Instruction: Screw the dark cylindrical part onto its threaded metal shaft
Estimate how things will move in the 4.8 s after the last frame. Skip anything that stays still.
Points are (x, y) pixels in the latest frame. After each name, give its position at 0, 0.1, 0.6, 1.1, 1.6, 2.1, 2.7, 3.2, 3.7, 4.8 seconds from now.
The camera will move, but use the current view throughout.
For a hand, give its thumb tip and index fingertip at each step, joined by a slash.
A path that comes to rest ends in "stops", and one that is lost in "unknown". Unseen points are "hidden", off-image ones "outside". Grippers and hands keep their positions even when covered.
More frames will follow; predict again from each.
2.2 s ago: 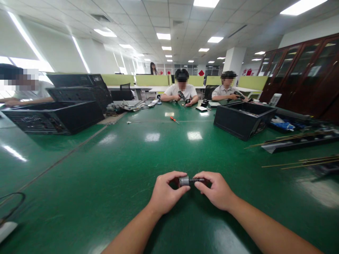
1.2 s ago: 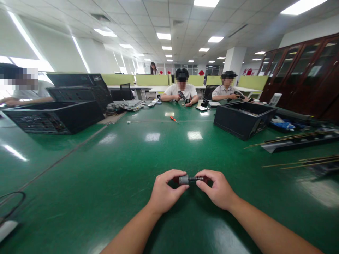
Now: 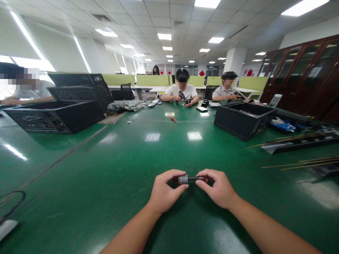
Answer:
dark grey cylindrical part with black stem: (183, 179) (184, 179) (183, 179) (183, 179) (183, 178) (183, 177) (182, 177) (182, 177) (182, 177) (176, 173)
left hand: (186, 185)/(186, 175) (186, 185)/(186, 175) (186, 184)/(186, 175) (186, 184)/(186, 174) (186, 184)/(185, 174) (185, 183)/(185, 173) (186, 183)/(185, 173) (185, 183)/(185, 173) (185, 183)/(185, 173) (180, 176)/(169, 179)
right hand: (198, 181)/(196, 180) (198, 181)/(197, 180) (198, 181)/(197, 179) (200, 180)/(198, 179) (200, 179)/(199, 178) (201, 179)/(199, 178) (201, 179)/(200, 178) (202, 179)/(200, 178) (202, 179)/(200, 178) (216, 171)/(213, 190)

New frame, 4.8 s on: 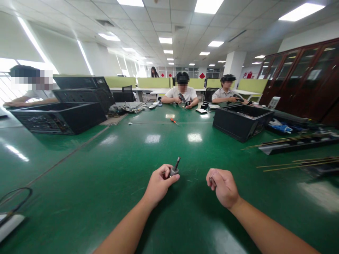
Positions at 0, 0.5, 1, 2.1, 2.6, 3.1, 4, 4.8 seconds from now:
dark grey cylindrical part with black stem: (174, 171) (129, 192) (35, 234) (35, 234) (76, 209) (99, 195) (185, 182) (186, 182)
right hand: (212, 170)/(209, 188) (203, 175)/(205, 193) (190, 187)/(192, 199) (192, 182)/(189, 192) (191, 186)/(190, 193) (191, 193)/(189, 189) (195, 192)/(192, 182) (192, 187)/(192, 186)

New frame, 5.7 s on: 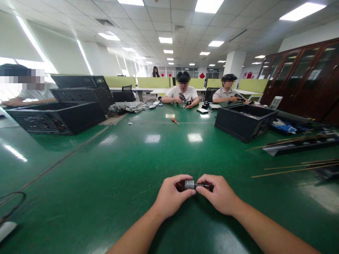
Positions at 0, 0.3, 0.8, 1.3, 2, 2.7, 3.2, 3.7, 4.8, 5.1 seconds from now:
dark grey cylindrical part with black stem: (190, 184) (189, 184) (190, 184) (190, 184) (189, 184) (188, 183) (188, 183) (187, 181) (184, 183) (183, 183)
left hand: (194, 192)/(193, 181) (194, 191)/(194, 180) (194, 191)/(193, 180) (194, 191)/(193, 180) (194, 191)/(193, 180) (193, 190)/(192, 179) (193, 189)/(191, 178) (192, 188)/(190, 176) (190, 189)/(186, 178) (189, 189)/(185, 177)

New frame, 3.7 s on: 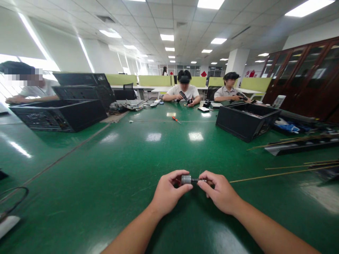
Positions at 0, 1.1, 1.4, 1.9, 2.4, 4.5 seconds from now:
dark grey cylindrical part with black stem: (186, 179) (184, 181) (182, 181) (180, 179) (180, 177) (54, 230)
left hand: (192, 186)/(190, 175) (189, 187)/(186, 176) (188, 187)/(185, 175) (187, 185)/(184, 174) (186, 184)/(182, 174) (149, 169)/(147, 164)
right hand: (199, 182)/(199, 186) (198, 187)/(199, 192) (199, 187)/(201, 192) (201, 186)/(202, 190) (202, 185)/(203, 190) (195, 191)/(185, 189)

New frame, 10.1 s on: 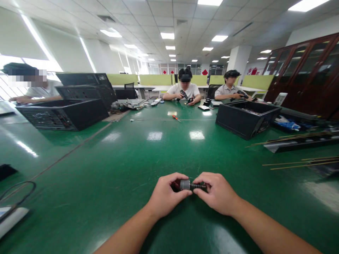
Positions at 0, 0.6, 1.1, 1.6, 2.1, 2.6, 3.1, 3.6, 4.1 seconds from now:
left hand: (190, 193)/(189, 182) (191, 193)/(189, 181) (191, 193)/(190, 181) (191, 193)/(190, 181) (190, 192)/(189, 180) (189, 190)/(188, 179) (188, 190)/(187, 179) (188, 189)/(187, 178) (187, 186)/(186, 175)

